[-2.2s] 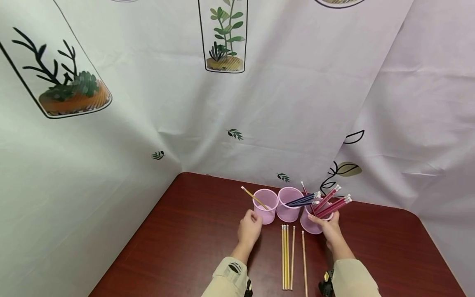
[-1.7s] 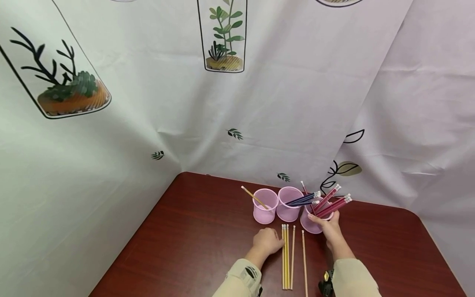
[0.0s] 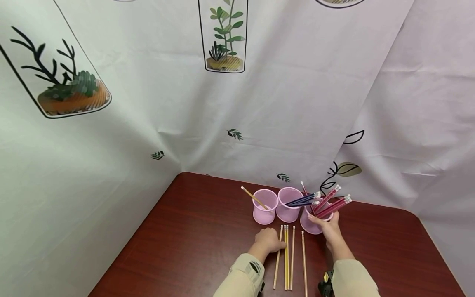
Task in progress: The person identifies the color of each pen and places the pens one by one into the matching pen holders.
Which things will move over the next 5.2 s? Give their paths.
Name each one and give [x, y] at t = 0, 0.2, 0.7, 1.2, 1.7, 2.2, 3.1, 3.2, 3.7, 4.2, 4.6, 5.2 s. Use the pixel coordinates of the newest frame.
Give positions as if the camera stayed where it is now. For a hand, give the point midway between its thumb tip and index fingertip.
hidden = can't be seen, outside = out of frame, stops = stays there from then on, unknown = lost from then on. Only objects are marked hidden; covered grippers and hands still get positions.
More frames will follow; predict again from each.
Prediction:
yellow pencil: [278, 257] [277, 257] [274, 255] [275, 246] [279, 237] [281, 228] [279, 214] [279, 212] [278, 205] [268, 193] [264, 189] [257, 198]
left hand: [278, 248] [278, 248] [277, 247] [278, 239] [281, 228] [281, 218] [278, 202] [277, 201] [273, 194] [261, 184] [255, 183] [250, 194]

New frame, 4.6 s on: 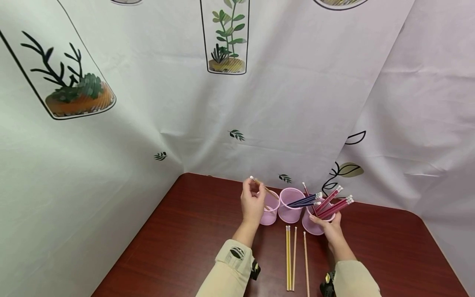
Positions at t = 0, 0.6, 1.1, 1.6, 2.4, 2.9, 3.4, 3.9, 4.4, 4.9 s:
yellow pencil: [266, 189] [259, 198] stops
left hand: [257, 184] [251, 194] [250, 200] [249, 202] [247, 205] [257, 223] [280, 245] [284, 253] stops

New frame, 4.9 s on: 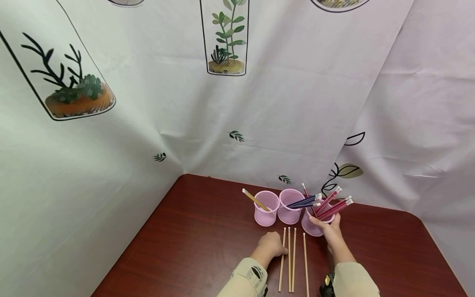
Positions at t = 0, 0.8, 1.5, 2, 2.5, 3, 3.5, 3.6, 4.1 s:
yellow pencil: [282, 260] [281, 257] [282, 251] [284, 245] [285, 240] [286, 234] [282, 223] [281, 220] [272, 204]
left hand: [280, 253] [279, 253] [282, 246] [283, 241] [284, 236] [284, 230] [280, 219] [279, 216] [271, 202]

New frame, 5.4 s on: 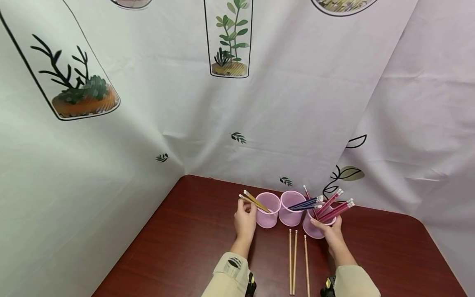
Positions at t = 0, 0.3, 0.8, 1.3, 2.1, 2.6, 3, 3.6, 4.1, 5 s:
left hand: [249, 205] [250, 205] [251, 206] [259, 224] [283, 251] [286, 256] [285, 255] [285, 256] [285, 256] [285, 251]

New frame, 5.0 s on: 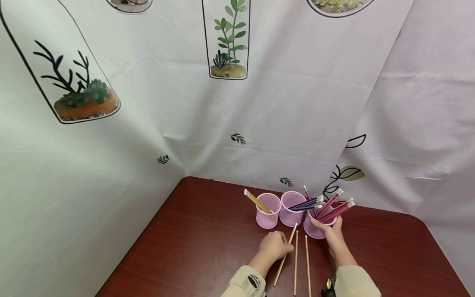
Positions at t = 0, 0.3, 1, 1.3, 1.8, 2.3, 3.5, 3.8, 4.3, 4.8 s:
yellow pencil: [285, 255] [285, 250] [286, 239] [286, 235] [286, 225] [283, 209] [258, 204] stops
left hand: [286, 252] [286, 247] [286, 235] [286, 231] [283, 219] [278, 201] [252, 201] [251, 205] stops

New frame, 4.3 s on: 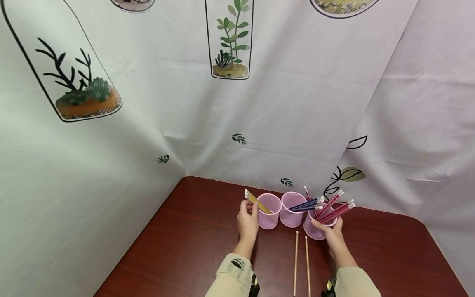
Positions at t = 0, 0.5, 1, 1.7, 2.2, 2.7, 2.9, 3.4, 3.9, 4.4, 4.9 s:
yellow pencil: [296, 264] [296, 264] [296, 264] [296, 264] [296, 264] [294, 263] [293, 263] [296, 260] [295, 244] [294, 235] [290, 221]
left hand: [252, 205] [253, 207] [260, 215] [292, 254] [295, 261] [292, 263] [292, 262] [295, 259] [294, 245] [293, 237] [289, 224]

